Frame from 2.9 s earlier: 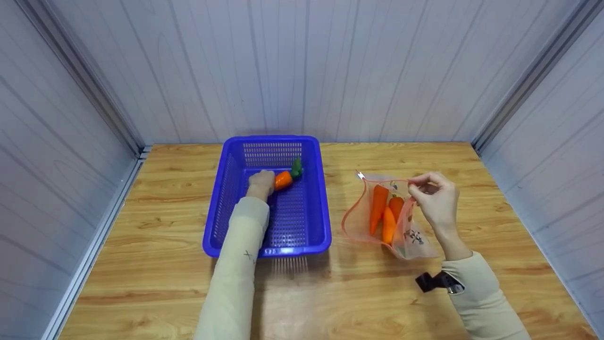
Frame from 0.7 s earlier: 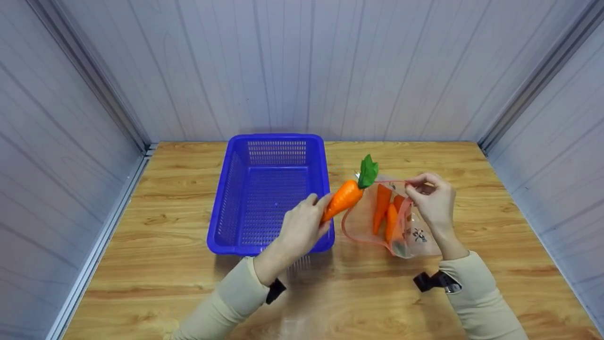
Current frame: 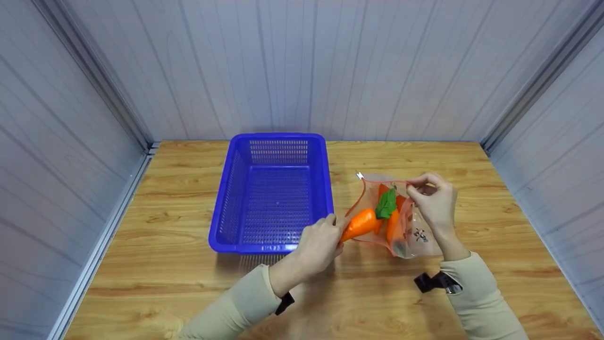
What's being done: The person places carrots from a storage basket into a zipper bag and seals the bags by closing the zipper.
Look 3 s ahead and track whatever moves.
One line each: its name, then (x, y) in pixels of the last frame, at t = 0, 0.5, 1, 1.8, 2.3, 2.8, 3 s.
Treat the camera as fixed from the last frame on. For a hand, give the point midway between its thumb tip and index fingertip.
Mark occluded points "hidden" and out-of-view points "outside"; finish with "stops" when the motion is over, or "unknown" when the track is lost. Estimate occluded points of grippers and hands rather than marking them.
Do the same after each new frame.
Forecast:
orange carrot with green leaves: (361, 224) (371, 216) (381, 209) (389, 208) (389, 210) (384, 216) (384, 216)
left hand: (341, 230) (348, 221) (367, 217) (380, 207) (380, 204) (365, 183) (360, 176)
right hand: (404, 182) (403, 183) (401, 183) (402, 182) (405, 179) (412, 174) (414, 173)

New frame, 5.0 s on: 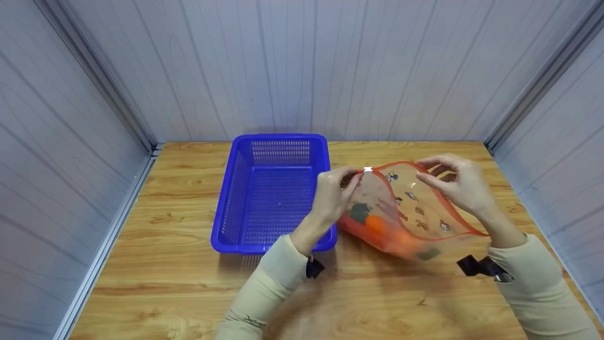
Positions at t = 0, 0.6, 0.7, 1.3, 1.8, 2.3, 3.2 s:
clear printed bag with orange zipper: (404, 212) (403, 209) (403, 209) (406, 210) (405, 210) (405, 211) (386, 202)
left hand: (359, 172) (366, 172) (366, 172) (366, 175) (364, 176) (363, 178) (331, 173)
right hand: (416, 167) (400, 177) (393, 176) (370, 171) (367, 173) (369, 173) (429, 163)

